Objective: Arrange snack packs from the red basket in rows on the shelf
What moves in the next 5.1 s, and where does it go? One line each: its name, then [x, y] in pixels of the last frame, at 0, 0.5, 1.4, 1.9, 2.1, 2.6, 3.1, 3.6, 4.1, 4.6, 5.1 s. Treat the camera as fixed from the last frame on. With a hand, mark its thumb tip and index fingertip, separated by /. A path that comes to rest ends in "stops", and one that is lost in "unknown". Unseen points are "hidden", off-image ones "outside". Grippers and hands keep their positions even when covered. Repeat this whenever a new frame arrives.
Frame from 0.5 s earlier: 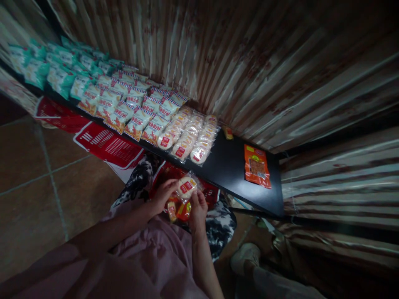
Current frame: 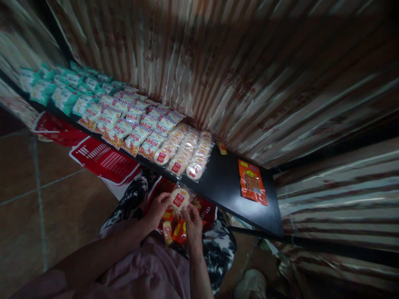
clear pack of round rice crackers with red label: [180, 199] [183, 193] [193, 178] [192, 176] [193, 176] [192, 174] [194, 173] [194, 169] [193, 169] [192, 174] [192, 174]
left hand: [174, 199]/[173, 197] [177, 194]/[176, 192] [184, 183]/[188, 179] [183, 185]/[189, 177] [188, 186]/[194, 181] [191, 183]/[193, 181] [184, 184]/[189, 178] [177, 170]/[176, 157] [177, 172]/[175, 158] [165, 193]/[168, 180] [164, 216]/[166, 199]
right hand: [185, 208]/[186, 204] [189, 201]/[187, 198] [197, 185]/[197, 187] [197, 183]/[196, 186] [196, 183]/[197, 185] [197, 181]/[197, 185] [195, 182]/[203, 174] [190, 172]/[196, 163] [190, 172]/[197, 163] [180, 208]/[189, 196] [184, 205]/[186, 203]

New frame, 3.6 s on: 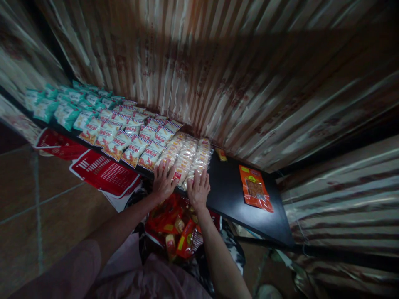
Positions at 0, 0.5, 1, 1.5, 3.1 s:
flat orange snack pouch: hidden hidden [173, 213] [173, 216] [181, 234]
left hand: [177, 180]/[175, 166] [177, 181]/[175, 167] [166, 204]/[168, 190] [166, 229]/[167, 210] [170, 254]/[177, 241]
right hand: [190, 181]/[196, 171] [190, 180]/[196, 171] [182, 219]/[190, 206] [186, 216]/[188, 214] [197, 224]/[195, 218]

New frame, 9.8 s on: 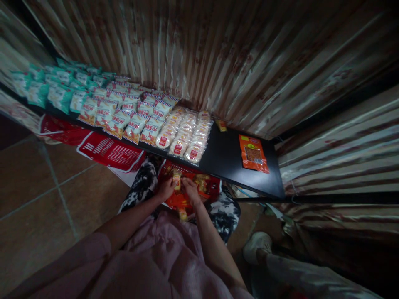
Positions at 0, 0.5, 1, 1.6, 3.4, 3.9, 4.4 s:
small yellow snack packet: [177, 180] [175, 180] [176, 182] [175, 181] [176, 183] [182, 180] [187, 181]
right hand: [183, 179]/[181, 182] [179, 185]/[179, 184] [180, 185]/[179, 183] [179, 185]/[177, 183] [181, 186]/[178, 185] [182, 185]/[182, 186] [188, 186]/[187, 184]

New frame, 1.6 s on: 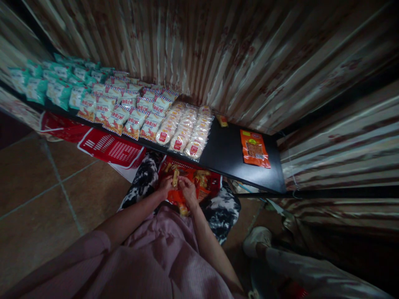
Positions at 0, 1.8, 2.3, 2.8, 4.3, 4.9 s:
small yellow snack packet: [176, 177] [176, 179] [183, 176] [188, 176] [222, 143] [223, 124]
left hand: [174, 180]/[177, 177] [174, 176]/[178, 177] [177, 176]/[178, 178] [180, 181]/[182, 175] [218, 151]/[220, 147] [226, 130]/[226, 131]
right hand: [180, 181]/[178, 178] [181, 182]/[178, 180] [183, 180]/[182, 182] [189, 181]/[187, 180] [223, 149]/[221, 147] [224, 130]/[224, 130]

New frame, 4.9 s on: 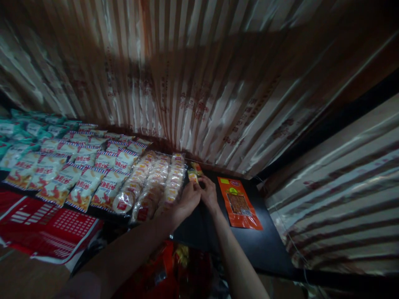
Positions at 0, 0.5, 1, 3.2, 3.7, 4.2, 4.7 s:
small yellow snack packet: [193, 179] [190, 168] [206, 181] [190, 162] stops
small yellow snack packet: [197, 168] [197, 168] [214, 179] [214, 185] [214, 181] [204, 203] [201, 220]
left hand: [198, 186]/[198, 185] [197, 177]/[197, 174] [209, 186]/[211, 185] [200, 172]/[203, 169] [211, 185]/[215, 184] [205, 216]/[209, 209] [197, 236]/[200, 226]
right hand: [196, 184]/[197, 182] [194, 173]/[193, 172] [209, 187]/[208, 186] [196, 170]/[193, 168] [215, 187]/[214, 184] [211, 211]/[210, 204] [204, 229]/[206, 226]

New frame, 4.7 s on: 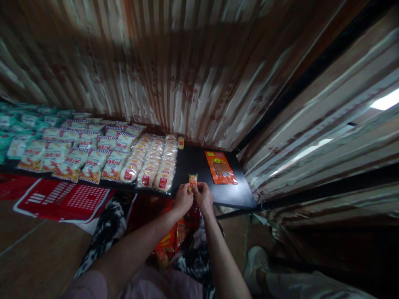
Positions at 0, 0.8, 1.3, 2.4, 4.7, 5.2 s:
small yellow snack packet: [193, 182] [185, 184] [184, 187] [188, 177] [183, 148] [183, 147]
left hand: [189, 191]/[192, 185] [185, 194]/[187, 194] unknown
right hand: [195, 185]/[196, 185] [190, 193]/[188, 190] [188, 195]/[187, 191] [192, 184]/[191, 182] [185, 153]/[184, 150] [184, 153]/[184, 150]

